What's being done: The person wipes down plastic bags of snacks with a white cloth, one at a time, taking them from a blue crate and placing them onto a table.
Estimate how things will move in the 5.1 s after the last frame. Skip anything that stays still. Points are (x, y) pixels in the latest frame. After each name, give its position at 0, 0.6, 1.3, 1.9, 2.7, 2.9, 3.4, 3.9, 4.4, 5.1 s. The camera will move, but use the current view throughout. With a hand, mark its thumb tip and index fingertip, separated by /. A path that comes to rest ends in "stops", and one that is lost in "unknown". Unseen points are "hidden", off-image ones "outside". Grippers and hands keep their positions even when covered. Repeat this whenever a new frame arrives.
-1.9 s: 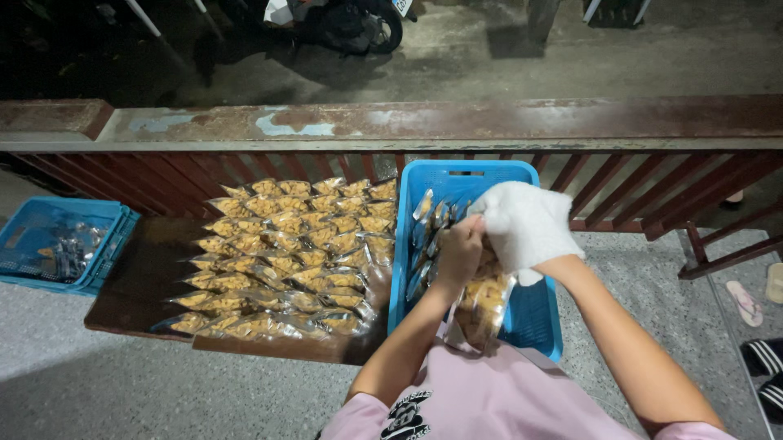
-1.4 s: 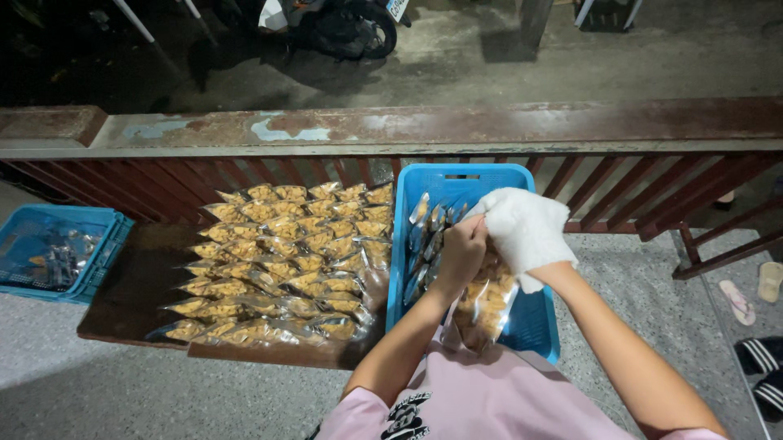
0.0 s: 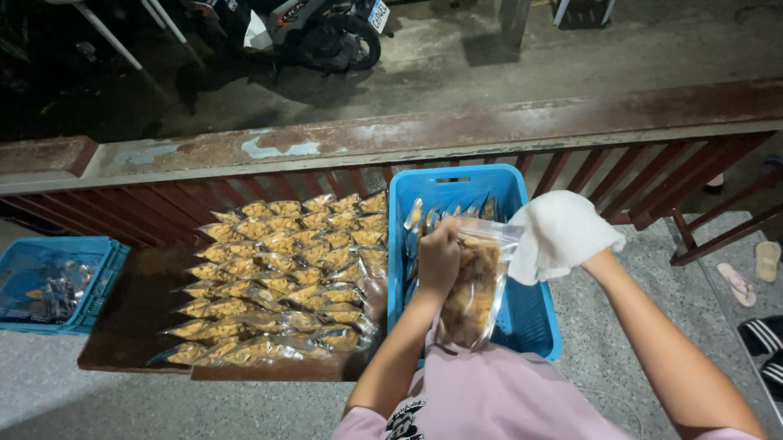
white cloth: (558, 233) (531, 222) (540, 241) (537, 241) (565, 242) (576, 237) (520, 221) (561, 234) (548, 246) (498, 245)
clear plastic snack bag: (475, 284) (467, 279) (464, 281) (480, 283) (478, 289) (480, 290) (479, 296) (475, 297) (483, 287) (471, 240)
left hand: (456, 224)/(462, 225) (462, 210)/(463, 220) (440, 210)/(444, 220) (459, 209)/(460, 214) (480, 219)/(472, 223) (480, 219)/(473, 222) (485, 232)/(479, 224) (468, 233)/(469, 229) (478, 221)/(478, 222) (453, 220)/(484, 206)
right hand: (529, 223)/(521, 221) (494, 239)/(512, 234) (515, 246)/(512, 236) (521, 225)/(520, 220) (546, 243)/(535, 241) (554, 240)/(546, 237) (499, 239)/(504, 234) (555, 222)/(551, 212) (534, 241)/(531, 227) (482, 266)/(486, 238)

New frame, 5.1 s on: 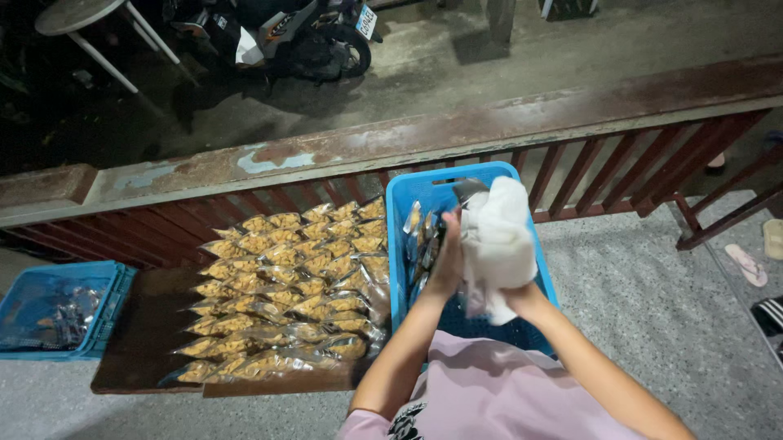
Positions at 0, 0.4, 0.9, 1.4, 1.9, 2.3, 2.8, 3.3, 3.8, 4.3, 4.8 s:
white cloth: (499, 242) (499, 197) (503, 271) (495, 266) (500, 259) (514, 318) (484, 334) stops
clear plastic snack bag: (470, 238) (457, 201) (449, 192) (457, 205) (465, 210) (479, 230) (442, 238) (372, 262) (384, 273) (394, 272) (401, 280)
left hand: (449, 220)/(481, 204) (459, 213)/(477, 195) (411, 186)/(427, 184) (423, 201)/(463, 184) (460, 206)/(464, 185) (456, 213)/(478, 200) (418, 230)/(418, 232) (350, 258)/(348, 256) (378, 283)/(372, 271) (377, 271)/(372, 267) (388, 278)/(384, 268)
right hand: (482, 264)/(485, 236) (472, 229)/(465, 212) (487, 244)/(491, 229) (467, 275)/(467, 259) (473, 261)/(473, 249) (503, 331)/(502, 328) (470, 232)/(465, 214) (376, 257)/(376, 246) (374, 278)/(387, 260) (379, 280)/(390, 278) (384, 294)/(383, 294)

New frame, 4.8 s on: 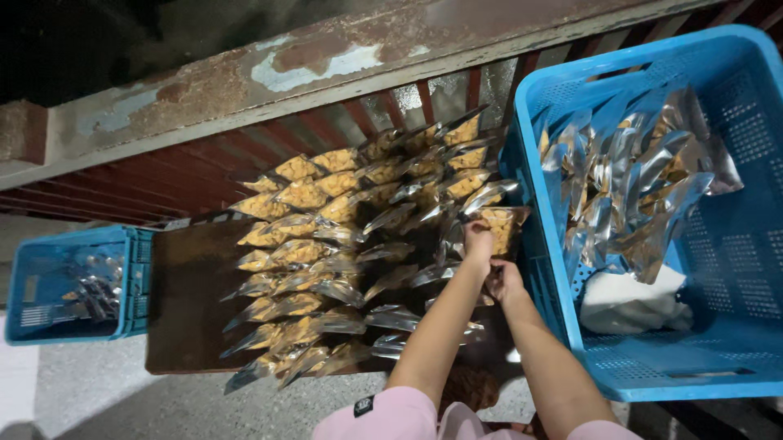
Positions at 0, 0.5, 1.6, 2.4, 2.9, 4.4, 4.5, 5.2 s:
white cloth: (633, 301) (633, 301) (663, 303) (697, 300) outside outside outside outside
clear plastic snack bag: (498, 229) (494, 229) (488, 250) stops
clear plastic snack bag: (658, 229) (658, 229) (658, 229) outside outside outside outside outside
left hand: (492, 233)/(482, 219) (509, 232)/(499, 231) (687, 280)/(640, 245) (746, 261)/(753, 241) outside outside outside outside
right hand: (488, 254)/(483, 253) (492, 249)/(487, 244) (667, 296)/(670, 295) (732, 264)/(719, 263) outside outside outside outside

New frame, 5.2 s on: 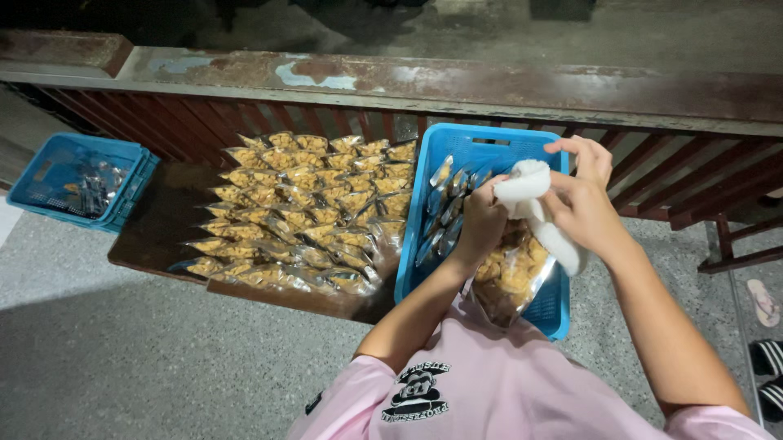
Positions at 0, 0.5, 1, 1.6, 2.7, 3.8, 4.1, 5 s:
white cloth: (536, 205) (527, 205) (524, 208) (532, 203) (552, 210) (592, 215) (571, 213) (532, 210)
clear plastic snack bag: (511, 266) (504, 261) (509, 265) (511, 258) (517, 255) (544, 232) (530, 230) (512, 173)
left hand: (507, 194)/(522, 181) (494, 197)/(514, 174) (507, 185)/(516, 180) (510, 176)/(521, 169) (511, 178)/(515, 182) (521, 152)/(509, 149) (558, 214)/(571, 197) (513, 139)/(518, 148)
right hand: (539, 198)/(531, 182) (532, 191)/(532, 180) (524, 201)/(523, 182) (533, 191)/(538, 179) (552, 198)/(558, 192) (579, 211)/(548, 195) (579, 217)/(569, 193) (523, 213)/(532, 175)

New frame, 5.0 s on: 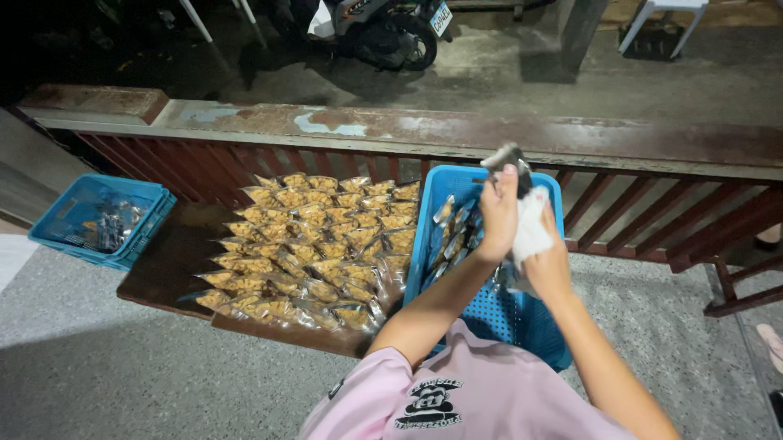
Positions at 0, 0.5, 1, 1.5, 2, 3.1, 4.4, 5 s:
white cloth: (531, 230) (524, 271) (550, 260) (512, 278) (509, 256) (478, 324) stops
clear plastic snack bag: (511, 202) (503, 208) (496, 206) (500, 194) (512, 202) (438, 225) (383, 271) hidden
left hand: (509, 170)/(515, 179) (478, 156)/(498, 168) (465, 181)/(494, 178) (482, 189)/(515, 182) (497, 194)/(515, 184) (415, 202)/(412, 199) (367, 274)/(371, 261) (460, 263)/(459, 258)
right hand: (523, 235)/(528, 200) (524, 239)/(529, 218) (507, 273)/(515, 241) (505, 224)/(529, 188) (502, 245)/(542, 203) (460, 222)/(470, 211) (380, 281)/(403, 272) (480, 310)/(478, 309)

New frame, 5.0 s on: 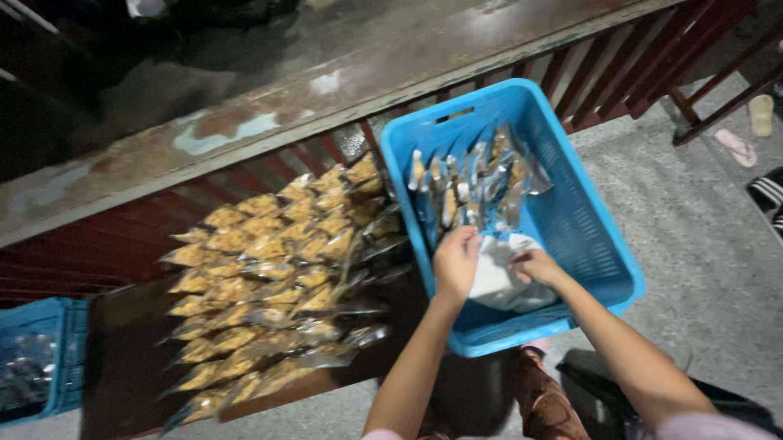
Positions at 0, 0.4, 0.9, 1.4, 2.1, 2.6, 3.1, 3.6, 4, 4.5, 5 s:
white cloth: (504, 274) (514, 284) (533, 252) (640, 172) (602, 121) (632, 107) (656, 107) (646, 170) (643, 154) (636, 144) (628, 124)
clear plastic snack bag: hidden (515, 200) (538, 174) (541, 214) (539, 236) (551, 223) (567, 200) (599, 207) (614, 210) (605, 219) (595, 216)
left hand: (477, 238)/(471, 231) (523, 225)/(515, 215) (532, 195)/(523, 189) (486, 145)/(477, 157) (500, 152)/(492, 162) (517, 141)/(501, 153) (551, 107)/(537, 129) (581, 108)/(566, 138) (616, 110)/(595, 121) (613, 132)/(600, 128) (596, 116)/(582, 132)
right hand: (508, 266)/(503, 265) (512, 271)/(509, 260) (550, 233)/(543, 208) (635, 145)/(606, 122) (597, 96)/(577, 97) (620, 81)/(609, 83) (649, 127)/(649, 93) (656, 178)/(680, 157) (660, 158)/(649, 136) (676, 122)/(655, 132) (648, 126)/(642, 115)

